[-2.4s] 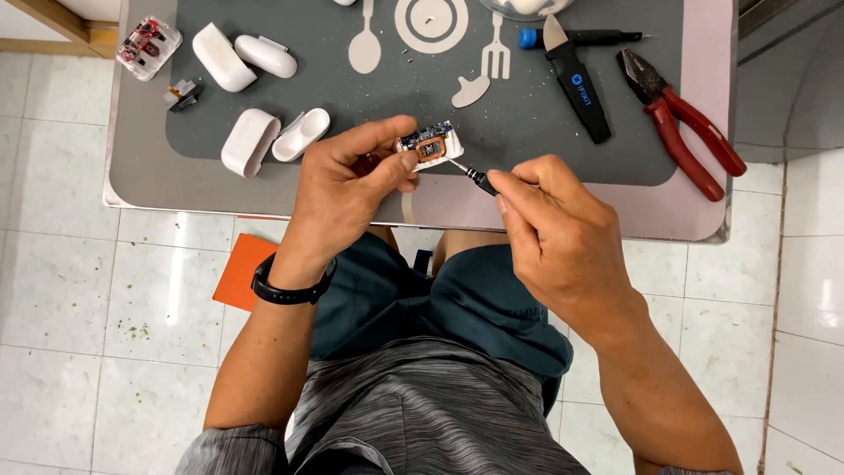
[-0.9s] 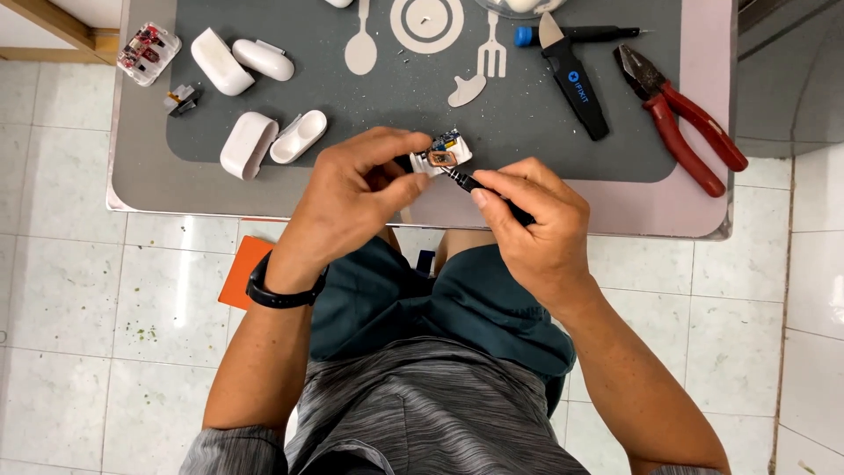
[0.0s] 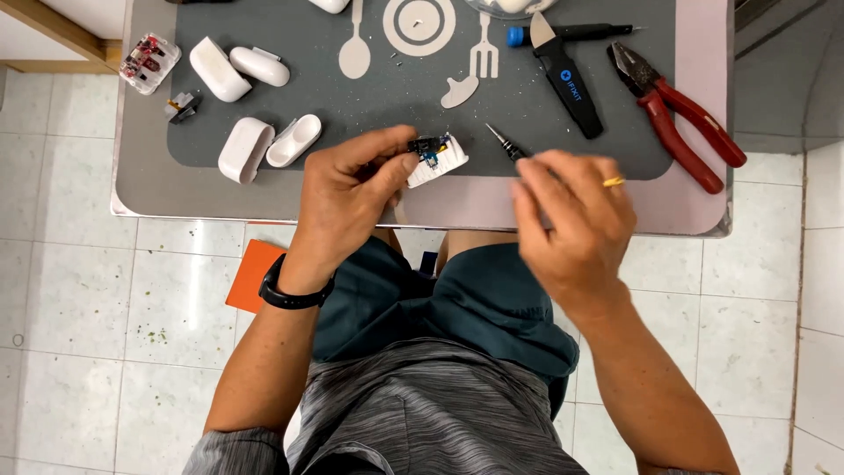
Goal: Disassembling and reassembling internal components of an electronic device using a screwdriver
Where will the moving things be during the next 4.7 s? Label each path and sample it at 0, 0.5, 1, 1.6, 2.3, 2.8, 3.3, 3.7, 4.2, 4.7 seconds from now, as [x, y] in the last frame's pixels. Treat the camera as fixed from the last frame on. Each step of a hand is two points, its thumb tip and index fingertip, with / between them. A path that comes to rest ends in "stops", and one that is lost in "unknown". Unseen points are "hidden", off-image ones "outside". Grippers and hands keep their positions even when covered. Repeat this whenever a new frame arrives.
white plastic inner housing: [439, 164] [433, 166] [428, 168] [439, 170] [447, 170] [445, 175] [438, 184] [436, 186] [438, 181] [441, 176]
blue circuit board assembly: [430, 146] [424, 152] [414, 136] [390, 118] [366, 103] [360, 107] stops
small silver battery: hidden hidden [428, 156] [431, 167] [440, 170] [435, 175] [419, 184] [418, 184] [417, 176] [422, 167]
left hand: [410, 162]/[407, 132] [407, 166]/[394, 126] [399, 156]/[384, 119] [376, 135]/[380, 120] [340, 96]/[347, 91] [418, 193]/[424, 158] [408, 182]/[378, 198] [395, 185]/[373, 199] [396, 172]/[381, 192] [412, 177]/[404, 191]
right hand: [514, 176]/[516, 160] [440, 176]/[443, 145] [434, 177]/[436, 152] [444, 190]/[446, 150] [451, 190]/[457, 150] [450, 191]/[448, 156] [437, 202]/[431, 171] [435, 203]/[427, 177] [439, 195]/[432, 170] [443, 184]/[440, 149]

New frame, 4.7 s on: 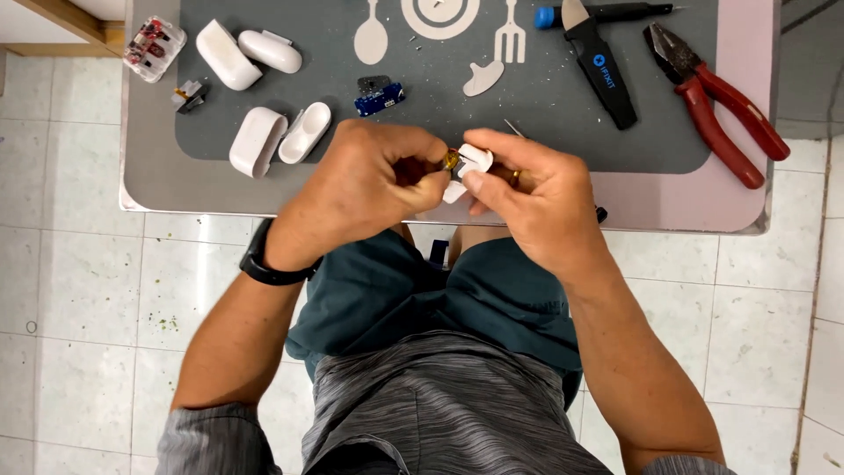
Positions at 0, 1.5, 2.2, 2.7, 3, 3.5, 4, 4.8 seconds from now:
white plastic inner housing: [467, 170] [486, 173] [485, 173] [483, 167] [482, 159] [478, 173] [459, 172] [471, 177]
small silver battery: [448, 161] [414, 152] [414, 155] [387, 119] stops
left hand: [437, 171]/[430, 186] [395, 152]/[438, 138] [407, 159]/[412, 126] [429, 168]/[417, 130] [458, 177]/[453, 141] [456, 189]/[462, 159] [449, 187]/[441, 141] [455, 179]/[457, 170]
right hand: [469, 178]/[466, 141] [494, 183]/[492, 159] [493, 187]/[497, 154] [493, 181]/[496, 144] [493, 175]/[497, 133] [483, 183]/[487, 155] [479, 198]/[484, 153] [477, 198]/[490, 153]

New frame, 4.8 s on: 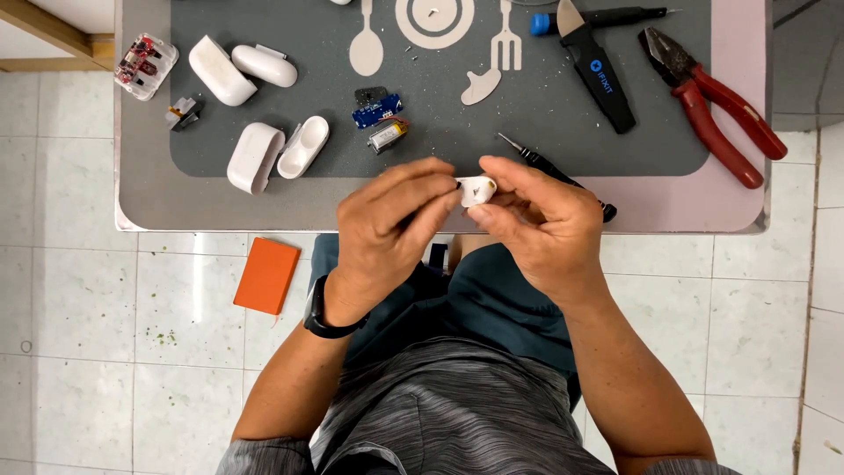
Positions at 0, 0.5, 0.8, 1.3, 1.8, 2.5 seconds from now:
left hand: [457, 195]/[460, 186] [445, 176]/[456, 179] [447, 174]/[458, 185] [449, 193]/[464, 175] stops
right hand: [479, 212]/[491, 166] [473, 206]/[475, 171] [476, 201]/[476, 174] [475, 201]/[474, 179] [472, 204]/[472, 179] [470, 206]/[466, 189]

